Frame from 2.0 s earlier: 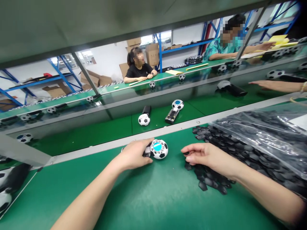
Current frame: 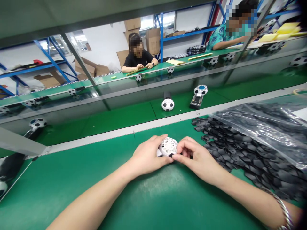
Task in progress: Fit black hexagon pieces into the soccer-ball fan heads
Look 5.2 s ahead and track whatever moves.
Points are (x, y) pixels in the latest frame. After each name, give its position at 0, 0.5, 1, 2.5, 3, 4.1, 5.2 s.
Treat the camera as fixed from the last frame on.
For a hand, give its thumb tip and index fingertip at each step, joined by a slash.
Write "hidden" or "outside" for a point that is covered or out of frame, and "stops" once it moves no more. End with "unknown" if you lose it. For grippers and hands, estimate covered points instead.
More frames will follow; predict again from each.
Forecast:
black hexagon piece: (172, 155) (172, 157) (161, 155) (159, 156) hidden hidden hidden
black hexagon piece: hidden hidden (183, 150) (172, 158) (161, 159) hidden hidden
black hexagon piece: hidden hidden hidden hidden (181, 154) (172, 158) hidden
left hand: (172, 160)/(169, 136) (168, 161)/(169, 137) (153, 150)/(169, 137) (174, 164)/(172, 140) (168, 166)/(174, 146) (175, 164)/(180, 148) (174, 163)/(180, 148)
right hand: (174, 154)/(179, 155) (181, 150)/(185, 150) (183, 150)/(182, 152) (174, 156)/(179, 154) (181, 154)/(182, 157) (174, 157)/(178, 159) (173, 156)/(178, 159)

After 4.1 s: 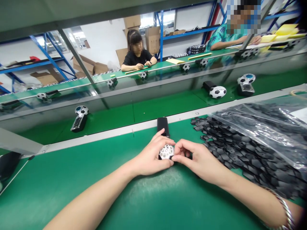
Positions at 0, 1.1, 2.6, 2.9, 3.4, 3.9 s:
soccer-ball handheld fan: (166, 149) (165, 150) (162, 142) (165, 146) (165, 149) (167, 148)
black hexagon piece: hidden hidden hidden (185, 148) (178, 149) (178, 149)
left hand: (174, 164)/(179, 148) (173, 162)/(179, 148) (170, 161)/(171, 142) (166, 165)/(174, 143) (164, 164)/(172, 144) (168, 161)/(171, 143)
right hand: (173, 156)/(177, 158) (172, 155)/(177, 158) (194, 147)/(187, 150) (188, 147)/(181, 149) (183, 148)/(174, 148) (184, 151)/(178, 152)

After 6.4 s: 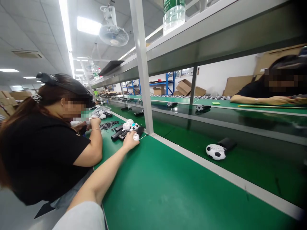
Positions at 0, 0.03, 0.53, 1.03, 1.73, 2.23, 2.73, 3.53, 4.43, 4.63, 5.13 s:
soccer-ball handheld fan: (134, 137) (135, 138) (231, 196) outside outside outside outside outside outside outside outside
left hand: (139, 137)/(137, 133) (140, 138)/(138, 133) (243, 218)/(242, 187) outside/(285, 213) outside outside outside outside outside outside outside

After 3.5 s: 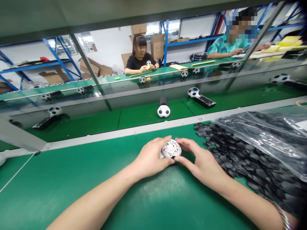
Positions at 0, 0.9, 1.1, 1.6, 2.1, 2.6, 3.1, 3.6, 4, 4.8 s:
black hexagon piece: (173, 157) (166, 158) (166, 159) (166, 160) (166, 160) (166, 161) (166, 162) hidden hidden hidden
black hexagon piece: hidden hidden hidden (186, 158) (183, 159) (178, 161) (177, 161) (176, 163) (177, 163) (162, 158)
left hand: (174, 161)/(172, 137) (157, 155)/(176, 139) (157, 156)/(177, 140) (158, 157)/(179, 142) (180, 173)/(178, 142) (181, 166)/(173, 141) (181, 167)/(174, 142) (179, 168)/(175, 145) (180, 166)/(177, 147) (167, 167)/(179, 150)
right hand: (176, 156)/(175, 145) (199, 145)/(195, 145) (195, 146)/(194, 149) (189, 155)/(185, 157) (187, 159)/(184, 163) (181, 160)/(182, 164) (180, 159)/(184, 163) (179, 162)/(176, 148) (179, 162)/(172, 147) (200, 145)/(197, 145)

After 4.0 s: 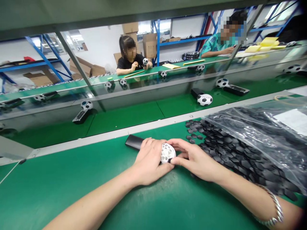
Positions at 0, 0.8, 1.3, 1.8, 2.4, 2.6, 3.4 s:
black hexagon piece: (170, 160) (156, 157) (156, 155) hidden hidden hidden hidden
black hexagon piece: hidden hidden (180, 148) (170, 160) (169, 161) (168, 161) (160, 161)
left hand: (173, 163)/(170, 145) (161, 165)/(172, 147) (162, 166)/(173, 142) (172, 167)/(175, 141) (172, 168)/(176, 147) (173, 169)/(174, 147) (164, 169)/(171, 146)
right hand: (172, 159)/(165, 145) (192, 141)/(190, 142) (183, 146)/(180, 146) (172, 158)/(175, 162) (175, 147)/(179, 149) (188, 135)/(186, 135) (184, 145)/(183, 148)

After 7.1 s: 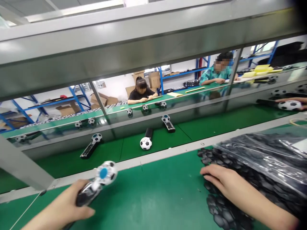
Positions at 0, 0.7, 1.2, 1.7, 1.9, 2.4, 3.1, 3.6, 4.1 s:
soccer-ball handheld fan: (96, 185) (164, 189) (118, 185) (74, 182) stops
soccer-ball handheld fan: (168, 123) (168, 123) (174, 120) (169, 129) (156, 177) (163, 203) (183, 199) (178, 194) (175, 193)
black hexagon piece: hidden hidden hidden hidden hidden hidden hidden (193, 186) (185, 199)
left hand: (89, 203)/(91, 186) (153, 207)/(158, 178) unknown
right hand: (205, 174)/(201, 176) (203, 182)/(200, 184) (178, 123)/(180, 121) (183, 134)/(179, 136) (180, 198)/(163, 188) (187, 197)/(182, 190) (207, 170)/(208, 170) (194, 187)/(192, 190) (189, 200)/(188, 204)

